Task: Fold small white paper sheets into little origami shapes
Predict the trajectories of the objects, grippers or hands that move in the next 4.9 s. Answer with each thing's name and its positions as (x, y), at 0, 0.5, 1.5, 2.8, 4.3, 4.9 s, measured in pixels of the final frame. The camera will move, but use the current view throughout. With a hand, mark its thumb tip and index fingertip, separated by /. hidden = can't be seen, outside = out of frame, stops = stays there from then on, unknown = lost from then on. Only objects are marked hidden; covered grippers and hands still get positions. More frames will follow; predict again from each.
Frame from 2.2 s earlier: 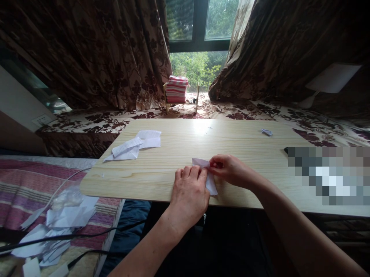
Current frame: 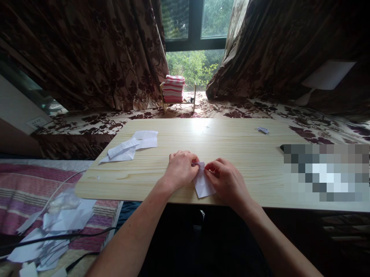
left hand: (196, 165)/(199, 167) (200, 162)/(201, 165) (203, 165)/(204, 168) (203, 170)/(204, 174) (192, 174)/(195, 171) (195, 184)/(198, 182)
right hand: (206, 170)/(206, 173) (207, 170)/(206, 173) (217, 180)/(205, 173) (221, 184)/(208, 170) unknown

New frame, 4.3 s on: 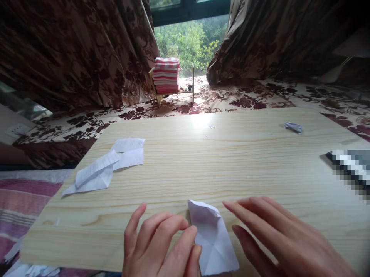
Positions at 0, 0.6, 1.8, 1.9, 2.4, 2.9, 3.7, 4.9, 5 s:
left hand: (191, 237)/(196, 227) (196, 258)/(202, 246) (198, 257)/(200, 234) (198, 256)/(201, 229) (201, 252)/(202, 225) (200, 251)/(205, 223) stops

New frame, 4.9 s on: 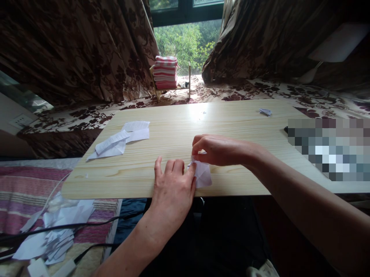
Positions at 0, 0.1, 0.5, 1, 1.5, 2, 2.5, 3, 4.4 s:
small creased white paper sheet: (201, 172) (200, 171) (200, 170) (200, 170) (197, 169) (196, 157) (199, 134) (201, 141) (200, 144)
left hand: (192, 177)/(196, 164) (192, 177)/(196, 164) (193, 176)/(196, 166) (192, 162)/(190, 158) (188, 157)/(189, 161) (188, 144)/(190, 144) (196, 118)/(201, 122) (198, 129)/(201, 133) (203, 131)/(203, 135)
right hand: (197, 158)/(196, 163) (197, 158)/(196, 163) (207, 154)/(200, 151) (205, 158)/(213, 160) (202, 157)/(204, 159) (199, 153)/(196, 150) (201, 129)/(200, 135) (204, 130)/(205, 132) (203, 135)/(203, 138)

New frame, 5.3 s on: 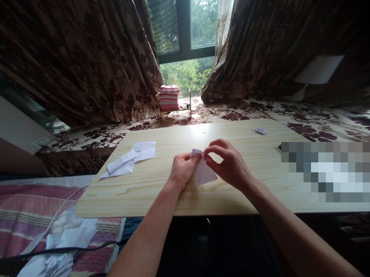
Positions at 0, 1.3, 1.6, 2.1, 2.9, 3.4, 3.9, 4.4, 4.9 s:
small creased white paper sheet: (203, 167) (205, 166) (205, 165) (206, 165) (206, 155) (210, 161) (207, 158) (209, 158) (209, 160)
left hand: (204, 154)/(203, 159) (203, 155)/(205, 158) (202, 154)/(204, 157) (203, 154)/(202, 152) (204, 153)/(205, 153) (202, 154)/(207, 159) (203, 151)/(205, 156) (209, 160)/(212, 164) (202, 157)/(210, 165)
right hand: (207, 156)/(203, 156) (206, 155)/(206, 156) (206, 156)/(206, 158) (206, 159)/(207, 164) (210, 154)/(209, 158) (217, 159)/(209, 159) (214, 152)/(210, 158) (215, 154)/(213, 157) (217, 159)/(212, 161)

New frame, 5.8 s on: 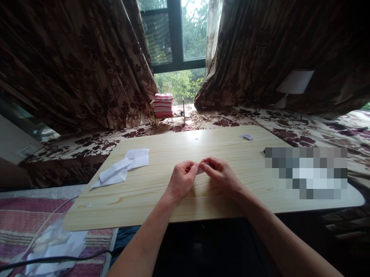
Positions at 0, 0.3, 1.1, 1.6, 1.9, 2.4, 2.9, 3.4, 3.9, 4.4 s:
small creased white paper sheet: (200, 169) (201, 170) (196, 170) (195, 162) (193, 163) (193, 165) (200, 159) (197, 164) (199, 168) (197, 162)
left hand: (199, 165)/(200, 173) (199, 166)/(201, 173) (193, 168)/(196, 174) (189, 162)/(192, 169) (196, 166)/(198, 171) (194, 167)/(197, 174) (193, 166)/(194, 175) (194, 166)/(197, 171) (196, 168)/(197, 176) (196, 167)/(198, 175)
right hand: (200, 165)/(200, 170) (201, 164)/(202, 170) (198, 166)/(200, 171) (205, 154)/(202, 161) (198, 161)/(196, 167) (202, 158)/(198, 164) (203, 159)/(203, 166) (200, 162)/(200, 169) (204, 160)/(201, 166) (202, 159)/(200, 165)

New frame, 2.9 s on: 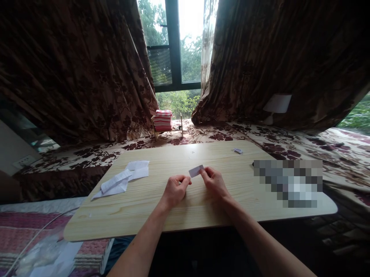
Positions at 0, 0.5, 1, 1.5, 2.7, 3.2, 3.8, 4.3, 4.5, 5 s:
small creased white paper sheet: (196, 171) (194, 175) (196, 178) (194, 173) (185, 177) (189, 182) (191, 181) (184, 177) stops
left hand: (190, 176)/(191, 185) (191, 176)/(193, 181) (193, 178)/(194, 186) (193, 178)/(195, 185) (180, 176)/(181, 184) (185, 179)/(184, 188) (188, 181)/(190, 186) (182, 175)/(186, 180) stops
right hand: (199, 170)/(199, 177) (196, 173)/(196, 180) (200, 171)/(197, 177) (198, 171)/(196, 176) (198, 176)/(195, 167) (195, 181)/(190, 177) (196, 176)/(195, 180) (192, 186)/(191, 172) stops

